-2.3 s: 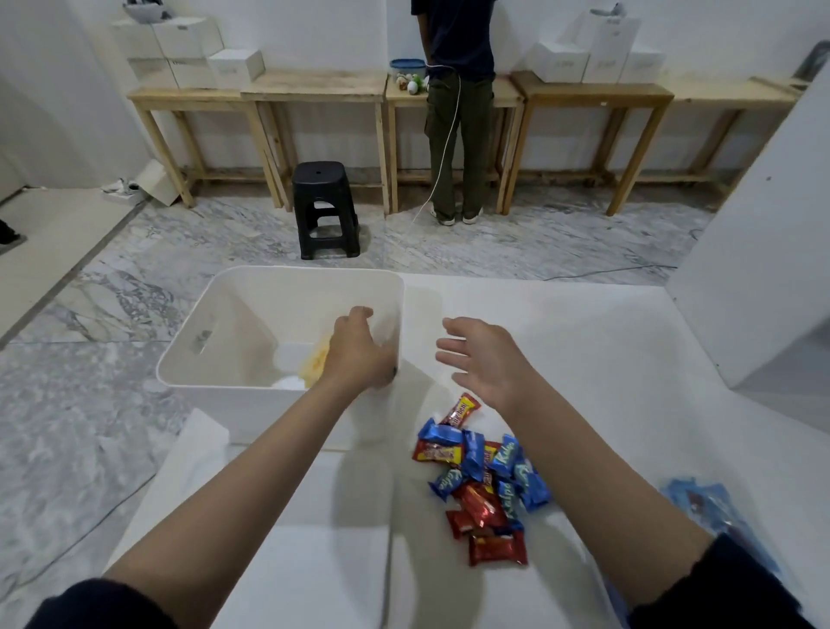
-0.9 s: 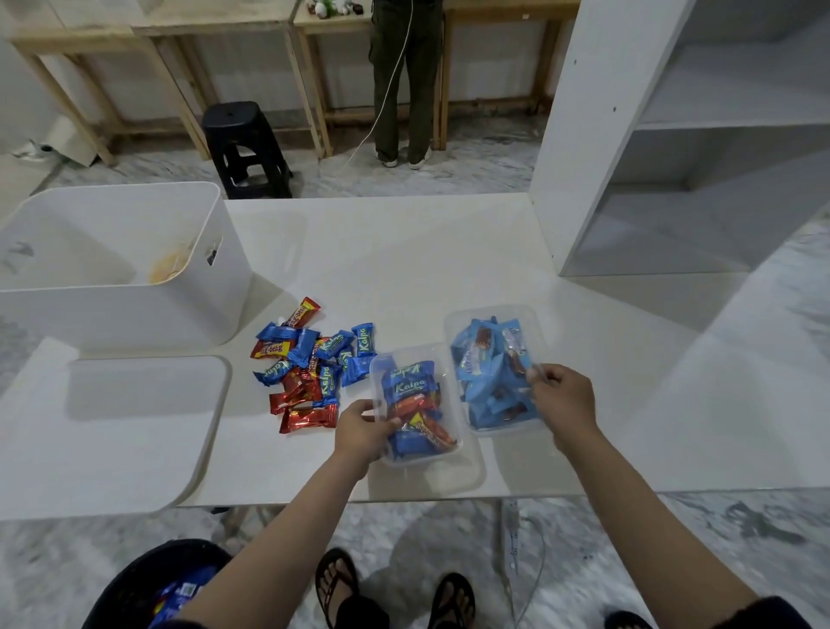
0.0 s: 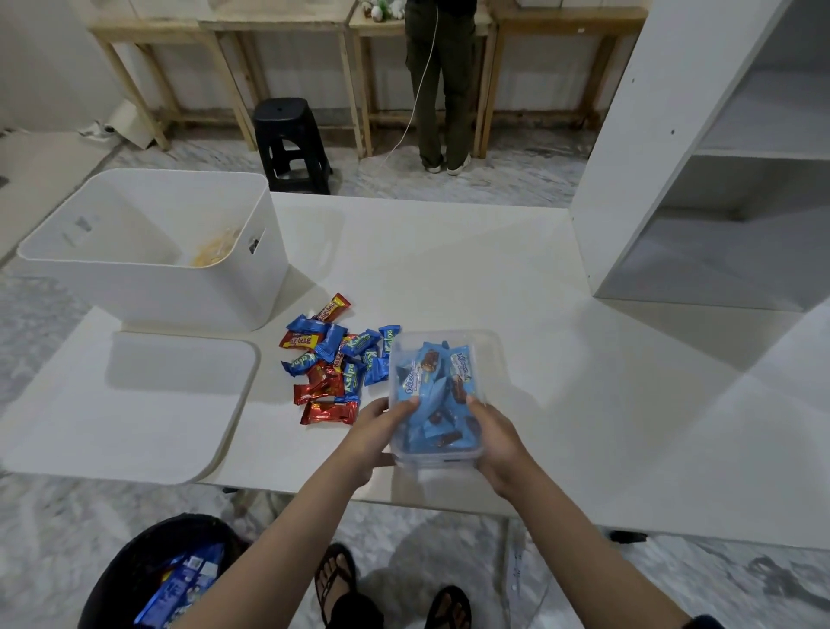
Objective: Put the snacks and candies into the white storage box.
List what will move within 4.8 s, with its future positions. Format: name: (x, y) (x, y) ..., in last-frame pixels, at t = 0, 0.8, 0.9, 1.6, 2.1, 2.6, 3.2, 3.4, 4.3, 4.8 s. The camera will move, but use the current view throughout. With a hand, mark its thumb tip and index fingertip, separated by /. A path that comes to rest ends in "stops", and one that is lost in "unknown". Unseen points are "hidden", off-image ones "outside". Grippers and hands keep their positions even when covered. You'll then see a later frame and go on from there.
clear container of light blue snack packets: (434, 393) (141, 150) (99, 135) (121, 231) (142, 252) stops
clear container of dark blue and red snack packets: (437, 459) (168, 232) (127, 215) (118, 276) (129, 292) hidden hidden hidden hidden hidden
handful of red wrapped candies: (324, 393) (324, 393) (324, 393) (324, 393) (324, 393) (324, 393) (324, 393) (324, 393) (303, 369) (302, 366)
handful of blue wrapped candies: (367, 355) (367, 355) (367, 355) (367, 355) (367, 355) (367, 355) (367, 355) (367, 355) (366, 360) (373, 326)
left hand: (417, 397)/(407, 402) (125, 153)/(142, 179) (83, 142)/(99, 165) (113, 232)/(116, 235) (138, 249)/(127, 248) (138, 253)/(149, 233) (216, 264)/(203, 242) (304, 364)/(272, 312) (329, 384)/(315, 356) (318, 375)/(309, 356)
right hand: (464, 395)/(446, 398) (185, 154)/(193, 168) (140, 148)/(149, 160) (148, 244)/(132, 242) (152, 265)/(143, 266) (149, 237)/(143, 234) (286, 281)/(287, 267) (316, 361)/(342, 318) (341, 368)/(353, 351) (358, 340)/(363, 317)

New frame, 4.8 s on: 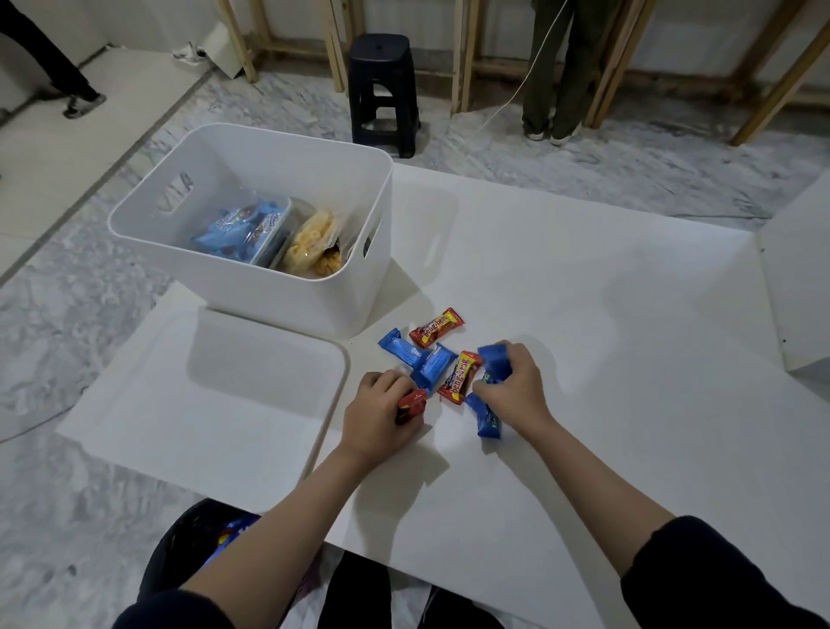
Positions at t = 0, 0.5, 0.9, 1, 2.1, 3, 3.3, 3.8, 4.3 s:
handful of red wrapped candies: (403, 403) (325, 246) (269, 223) (272, 232) (277, 267) (277, 267) hidden hidden hidden
handful of blue wrapped candies: (495, 370) (462, 217) (295, 185) (294, 206) (295, 271) stops
handful of mixed blue and red candies: (438, 357) (438, 357) (438, 357) (438, 357) (438, 357) (417, 347) (420, 343) (419, 346) (419, 301)
left hand: (422, 419)/(415, 394) (367, 249)/(343, 240) (286, 247)/(285, 227) (285, 272)/(274, 253) (237, 240)/(232, 245) (238, 257)/(225, 271) (238, 259)/(227, 272) (241, 260)/(231, 229) (238, 256)/(173, 218)
right hand: (475, 383)/(485, 354) (425, 200)/(458, 168) (279, 179)/(294, 150) (285, 204)/(290, 173) (412, 367)/(485, 357) (394, 356)/(427, 351) (408, 363)/(424, 356) (413, 360)/(427, 344) (402, 300)/(409, 314)

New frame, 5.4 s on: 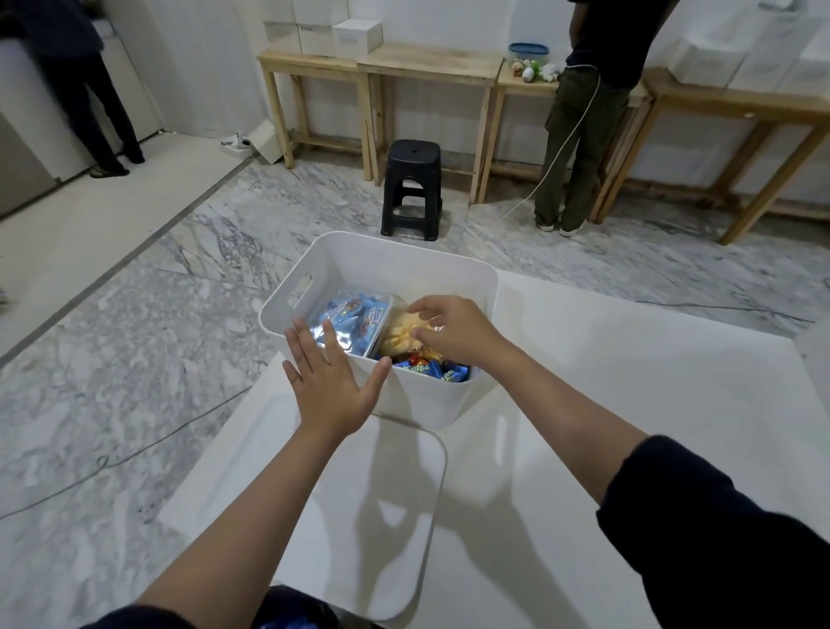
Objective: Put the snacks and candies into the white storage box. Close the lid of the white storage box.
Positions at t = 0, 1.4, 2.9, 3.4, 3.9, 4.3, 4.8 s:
white storage box lid: (324, 499) (297, 496) (394, 316) (395, 300) (387, 304) (389, 306) (392, 309)
left hand: (385, 360)/(323, 321) (279, 493)/(194, 457) (295, 296)/(282, 310) (298, 282)/(291, 285) (293, 281)/(283, 294) (313, 285)/(292, 270) (370, 279)/(358, 246)
right hand: (415, 332)/(406, 314) (390, 523)/(411, 502) (485, 328)/(509, 309) (477, 316)/(497, 294) (468, 320)/(485, 298) (451, 315)/(473, 284) (428, 288)/(455, 260)

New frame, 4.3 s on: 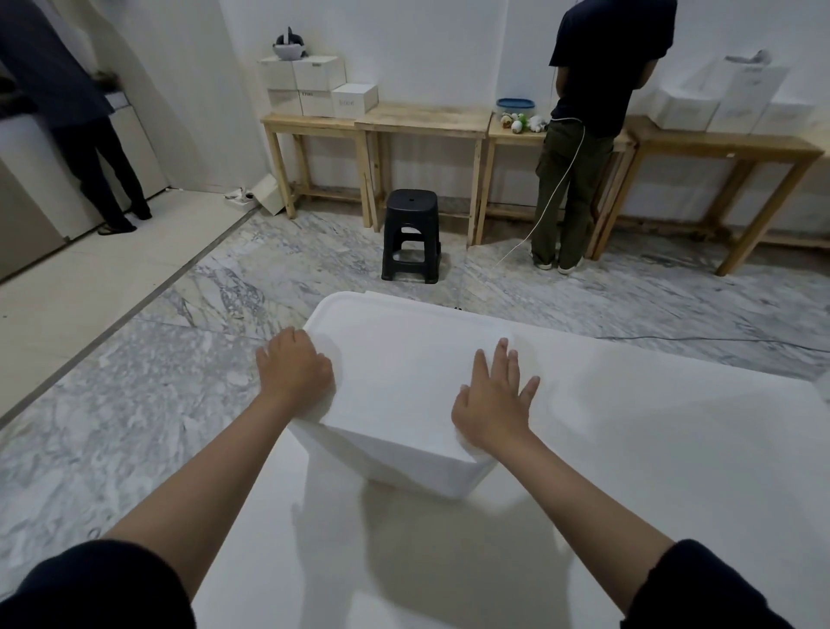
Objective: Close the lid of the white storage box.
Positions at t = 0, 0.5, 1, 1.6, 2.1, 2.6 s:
left hand: (321, 354)/(299, 338) (379, 346)/(365, 310) (380, 350)/(367, 312) (383, 350)/(359, 319) (372, 381)/(348, 330) (372, 379)/(324, 331)
right hand: (464, 381)/(484, 347) (438, 353)/(464, 321) (431, 350)/(466, 321) (436, 345)/(454, 335) (424, 375)/(448, 350) (368, 333)/(363, 304)

